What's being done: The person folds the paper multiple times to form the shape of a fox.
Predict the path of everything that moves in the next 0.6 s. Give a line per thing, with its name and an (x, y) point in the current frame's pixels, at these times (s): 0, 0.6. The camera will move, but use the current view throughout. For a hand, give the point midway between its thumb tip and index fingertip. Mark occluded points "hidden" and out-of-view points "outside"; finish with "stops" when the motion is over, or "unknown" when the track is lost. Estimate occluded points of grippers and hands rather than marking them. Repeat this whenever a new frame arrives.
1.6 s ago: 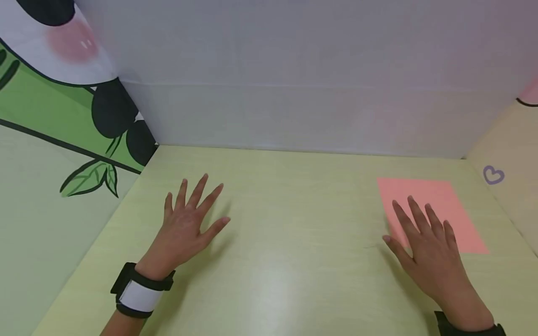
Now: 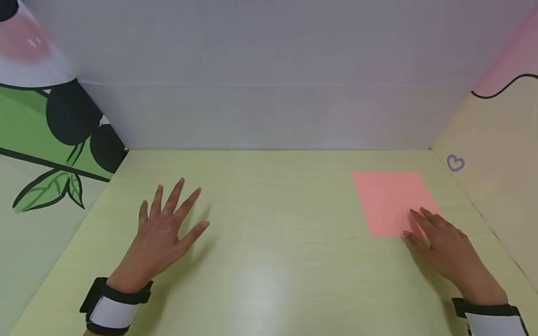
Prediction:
right hand: (399, 222) (375, 241)

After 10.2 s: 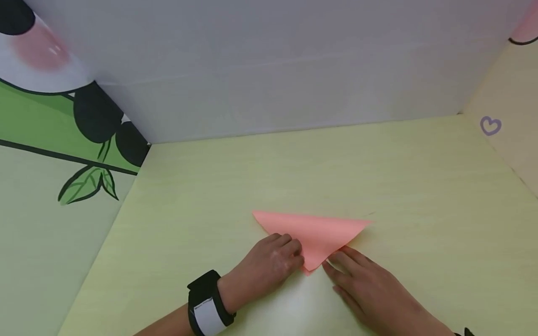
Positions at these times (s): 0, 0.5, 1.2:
right hand: (320, 276) (326, 265) (324, 270)

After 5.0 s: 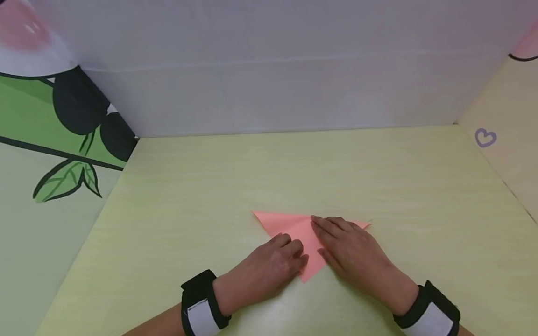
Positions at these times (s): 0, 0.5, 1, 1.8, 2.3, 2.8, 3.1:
right hand: (308, 238) (316, 240) (330, 244) (337, 239) (351, 238) (369, 237) (374, 239)

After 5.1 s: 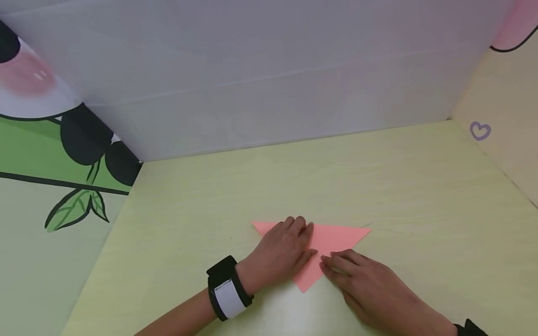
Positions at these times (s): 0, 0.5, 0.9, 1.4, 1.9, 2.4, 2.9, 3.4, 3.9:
left hand: (304, 238) (294, 240) (278, 239) (264, 241) (250, 243) (240, 241) (238, 237) (259, 248) (272, 237)

